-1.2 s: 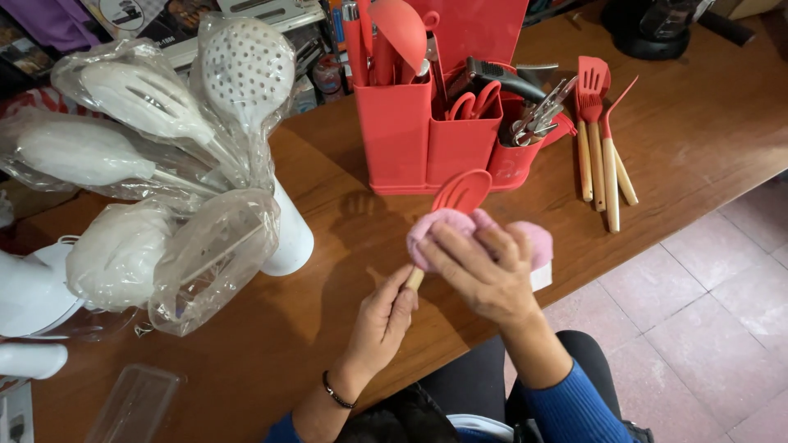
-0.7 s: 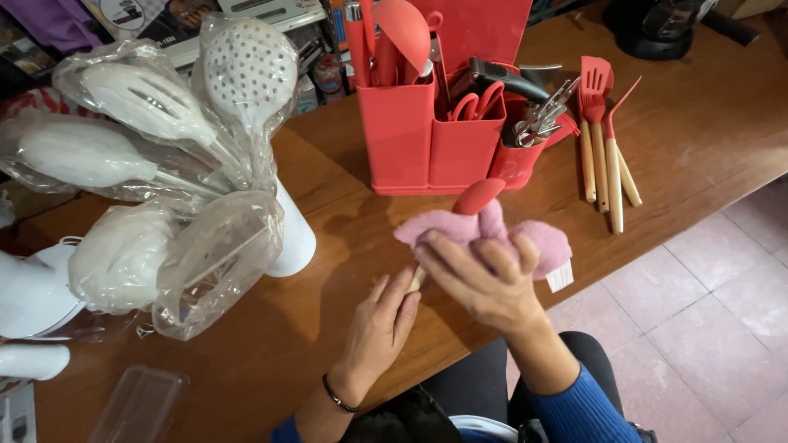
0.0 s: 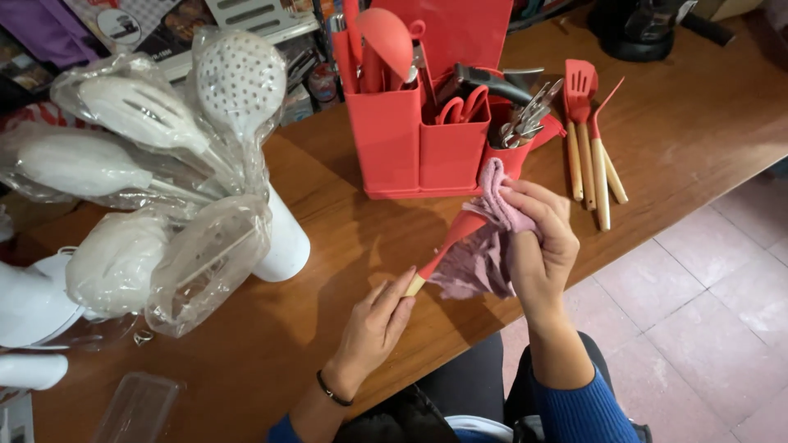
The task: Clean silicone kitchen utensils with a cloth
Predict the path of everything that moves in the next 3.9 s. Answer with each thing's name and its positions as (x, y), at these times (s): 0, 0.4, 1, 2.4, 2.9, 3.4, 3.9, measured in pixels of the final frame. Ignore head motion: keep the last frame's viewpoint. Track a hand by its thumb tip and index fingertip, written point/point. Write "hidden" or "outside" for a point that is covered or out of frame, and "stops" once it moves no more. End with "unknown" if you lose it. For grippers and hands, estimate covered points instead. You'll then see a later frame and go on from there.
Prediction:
red slotted spoon with wooden handle: (430, 267) (420, 265) (419, 263) (391, 242) (443, 238) (400, 248) (383, 243)
pink cloth: (484, 242) (468, 256) (497, 222) (443, 263) (444, 268) (439, 280) (444, 269)
left hand: (410, 303)/(412, 269) (404, 303)/(405, 274) (402, 300)/(407, 272) (383, 265)/(402, 292) (415, 256)/(396, 194) (399, 224)/(391, 215) (369, 210)/(364, 201)
right hand: (520, 215)/(503, 197) (492, 231)/(484, 206) (469, 215)/(454, 203) (455, 251)/(454, 211) (424, 260)/(438, 240) (392, 284)/(415, 256) (429, 275)/(447, 252)

